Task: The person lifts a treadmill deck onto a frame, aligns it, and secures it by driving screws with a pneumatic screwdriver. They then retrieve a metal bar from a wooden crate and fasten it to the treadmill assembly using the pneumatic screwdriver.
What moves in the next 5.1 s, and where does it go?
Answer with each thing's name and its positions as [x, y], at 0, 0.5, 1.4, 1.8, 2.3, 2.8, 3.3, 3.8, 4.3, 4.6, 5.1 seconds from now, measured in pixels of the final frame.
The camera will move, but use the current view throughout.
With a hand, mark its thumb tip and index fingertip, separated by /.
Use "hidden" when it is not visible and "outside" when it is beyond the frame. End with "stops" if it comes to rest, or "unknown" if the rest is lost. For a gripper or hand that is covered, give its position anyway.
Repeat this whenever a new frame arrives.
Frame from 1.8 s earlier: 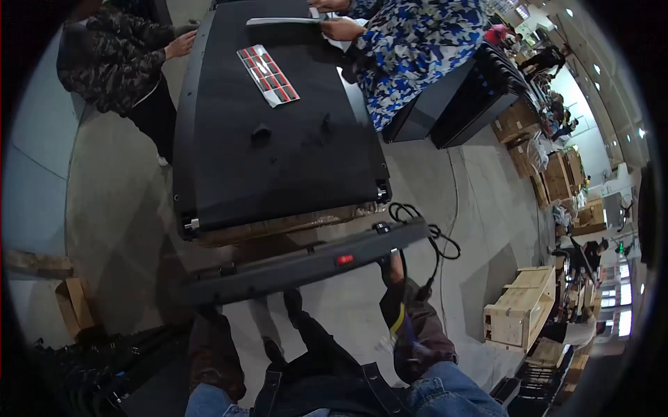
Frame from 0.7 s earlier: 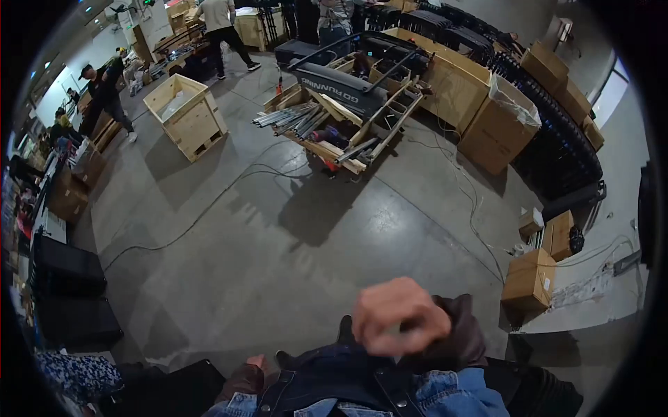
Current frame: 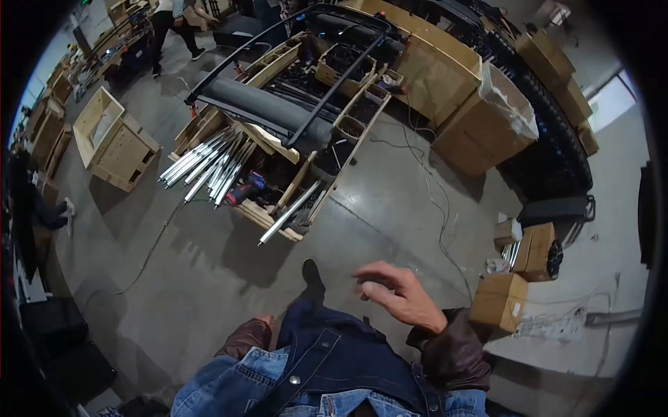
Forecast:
black metal bar: hidden hidden hidden hidden [358, 129] [391, 138] [338, 55] [313, 47] [299, 51] [302, 61] [305, 67]
black metal bar: hidden hidden hidden hidden [364, 121] [418, 59] [348, 26] [332, 30] [333, 28] [335, 35] [339, 36]
left hand: [276, 313]/[276, 312] [283, 266]/[287, 269] [378, 205]/[380, 209] [362, 164]/[364, 168] [383, 144]/[389, 147] [435, 177]/[442, 180] [366, 75]/[351, 76] [335, 64]/[323, 59] [320, 63]/[306, 64] [321, 69]/[315, 73] [319, 73]/[325, 81]
right hand: [370, 292]/[364, 288] [346, 132]/[343, 130] [309, 136]/[309, 137] [320, 125]/[321, 133] [394, 123]/[397, 127] [451, 74]/[444, 78] [359, 29]/[351, 28] [347, 36]/[341, 35] [356, 37]/[349, 34] [355, 42]/[347, 41] [358, 42]/[348, 41]

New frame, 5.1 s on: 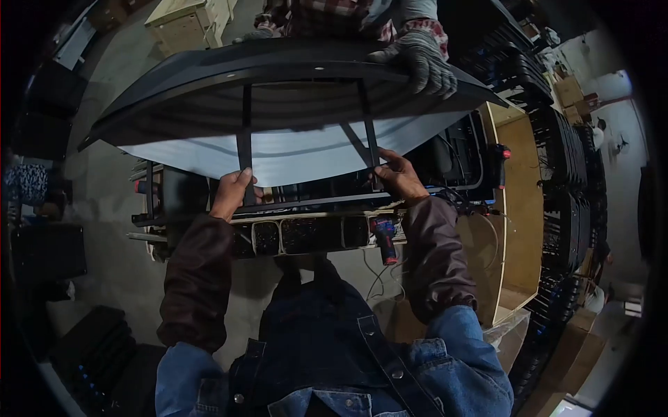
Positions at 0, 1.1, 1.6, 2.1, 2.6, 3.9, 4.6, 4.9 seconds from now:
black treadmill deck with belt: [297, 104] [316, 112] [300, 122] [301, 121] [290, 124] stops
black pneumatic screwdriver with orange collar: hidden hidden hidden hidden hidden [450, 212] [472, 222] [481, 226]
left hand: [249, 169]/[255, 182] [205, 175]/[219, 174] [197, 196]/[211, 196] [204, 205]/[218, 216] [244, 174]/[221, 155] [273, 229]/[249, 221] [305, 296]/[303, 298] [255, 260]/[250, 259]
right hand: [377, 170]/[375, 152] [451, 209]/[448, 202] [447, 174]/[448, 166] [443, 178]/[454, 169] [434, 163]/[447, 141] [497, 228]/[492, 232] [429, 215]/[428, 214] [460, 224]/[464, 226]

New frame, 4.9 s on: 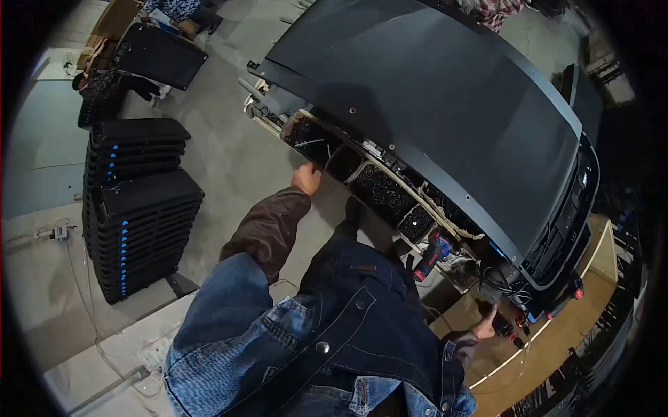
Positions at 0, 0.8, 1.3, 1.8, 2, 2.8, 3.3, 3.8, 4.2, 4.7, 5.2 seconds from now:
black pneumatic screwdriver with orange collar: [505, 327] [461, 333] [492, 300] [513, 310] [510, 298] [533, 211] [525, 202] [509, 218] stops
L-shaped metal socket wrench: [310, 142] [310, 142] [310, 142] [310, 142] [310, 142] [310, 142] [310, 142] [310, 142] [310, 142] [315, 138] [299, 181]
small black screw: hidden hidden [407, 231] [447, 261] [457, 262] [477, 201] hidden hidden hidden hidden hidden
left hand: [321, 173]/[319, 169] [318, 158]/[320, 152] [401, 226]/[408, 227] [435, 256]/[444, 253] [450, 258]/[452, 254] [451, 183]/[450, 202] [453, 166]/[448, 170] [434, 190]/[431, 184] [313, 143]/[312, 137] [304, 148]/[308, 133] [315, 165]/[320, 168]
right hand: [494, 307]/[495, 313] [465, 331]/[494, 323] [505, 310]/[528, 278] [528, 316]/[542, 296] [528, 299]/[534, 284] [498, 198]/[518, 178] [491, 194]/[508, 170] [476, 202]/[511, 189] [357, 195]/[362, 191] [338, 177]/[339, 168] [343, 163]/[345, 161]

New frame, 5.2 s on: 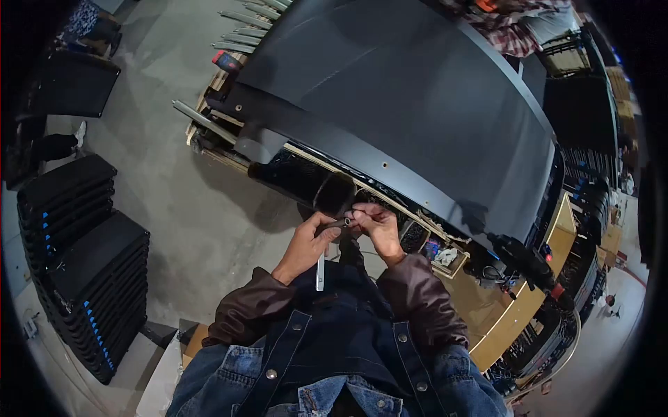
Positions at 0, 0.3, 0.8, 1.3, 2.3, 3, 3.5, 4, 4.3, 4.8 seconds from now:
black pneumatic screwdriver with orange collar: [527, 263] [527, 263] [527, 263] [527, 263] [540, 258] [532, 258] [547, 249] [472, 294] [468, 294] [496, 270]
L-shaped metal socket wrench: [322, 250] [382, 280] [439, 305] [437, 285] [442, 248] [445, 250] [329, 209] [312, 188] [302, 177] [343, 255]
small metal nut: [349, 220] [417, 260] [466, 288] hidden hidden hidden hidden hidden hidden hidden
left hand: [338, 230]/[337, 226] [404, 261]/[398, 256] [460, 290]/[454, 279] [463, 268]/[455, 268] [465, 214]/[466, 215] [461, 228]/[463, 216] [327, 206]/[327, 201] [312, 182]/[308, 175] [306, 179]/[300, 179] [381, 251]/[385, 247]
right hand: [357, 213]/[354, 206] [427, 260]/[419, 250] [473, 290]/[467, 281] [490, 277]/[496, 267] [520, 250]/[534, 239] [516, 239]/[536, 228] [554, 257]/[567, 239] [460, 288]/[474, 269] [462, 287]/[479, 266] [513, 265]/[522, 236]

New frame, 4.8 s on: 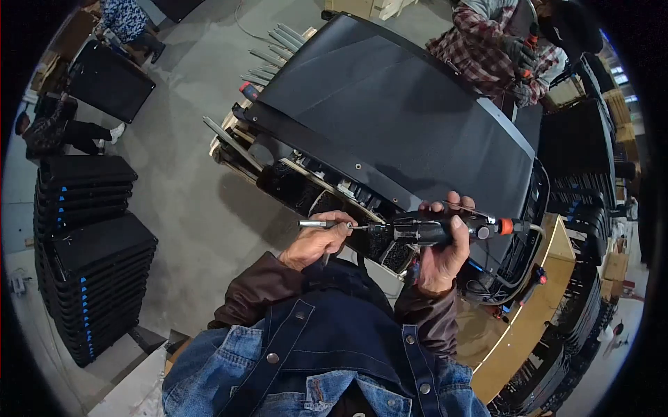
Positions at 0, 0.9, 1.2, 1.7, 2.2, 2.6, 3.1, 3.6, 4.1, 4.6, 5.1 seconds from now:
black pneumatic screwdriver with orange collar: [444, 227] [441, 243] [445, 213] [417, 157] [379, 132] [374, 149] [388, 145] stops
L-shaped metal socket wrench: [316, 224] [334, 228] [340, 217] [349, 182] [317, 177] [284, 187] [274, 246] [257, 259] [309, 252] [350, 223] [333, 211]
small black screw: [357, 227] [370, 230] [368, 201] hidden hidden hidden hidden hidden hidden hidden hidden
small metal nut: hidden hidden hidden hidden hidden hidden hidden hidden [342, 218] [369, 226] [354, 217]
left hand: [347, 223]/[354, 225] [361, 230]/[362, 230] [361, 204]/[359, 197] [357, 164]/[361, 159] [322, 159]/[328, 139] [302, 169]/[307, 161] [281, 207]/[295, 224] [270, 222]/[273, 235] [336, 219]/[335, 222] [362, 228]/[356, 217] [348, 214]/[346, 212]
right hand: [458, 219]/[466, 198] [449, 230]/[458, 217] [450, 198]/[458, 191] [386, 145]/[413, 130] [351, 139]/[362, 114] [340, 152]/[361, 126] [324, 212]/[327, 209] [328, 216]/[328, 217] [353, 216]/[347, 212] [374, 225]/[367, 219] [359, 218]/[354, 215]

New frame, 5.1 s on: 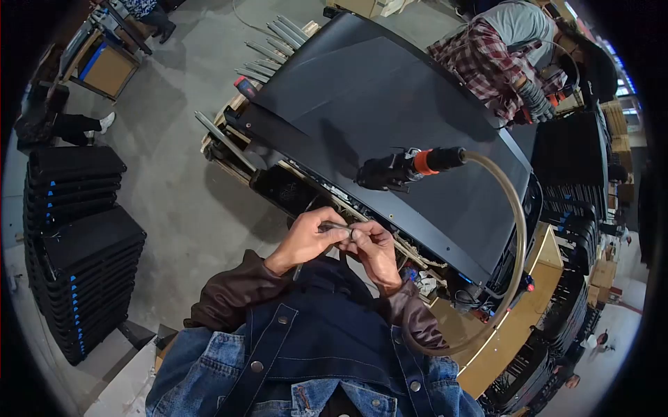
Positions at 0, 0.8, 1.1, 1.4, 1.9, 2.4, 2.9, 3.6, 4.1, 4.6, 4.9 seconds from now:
black pneumatic screwdriver with orange collar: [395, 170] [384, 161] [383, 155] [376, 157] [380, 152] [382, 160] [447, 237] [485, 343] [468, 304] stops
L-shaped metal socket wrench: [332, 226] [327, 213] [327, 224] [331, 221] [327, 218] hidden hidden hidden hidden hidden hidden
left hand: [347, 230]/[345, 228] [348, 184]/[354, 189] [349, 203]/[353, 205] [351, 199]/[356, 201] [350, 191]/[355, 193] [311, 200]/[309, 192] [337, 192]/[347, 188] [344, 174]/[344, 170] [324, 155]/[325, 157] [335, 167]/[338, 169] [360, 186]/[361, 189]
right hand: [358, 233]/[352, 229] [350, 164]/[388, 142] [356, 160]/[383, 140] [350, 159]/[372, 140] [347, 155]/[377, 137] [363, 156]/[387, 136] [425, 229]/[450, 221] [485, 336]/[487, 338] [465, 304]/[475, 302] [480, 335]/[478, 333] [472, 308]/[479, 307]

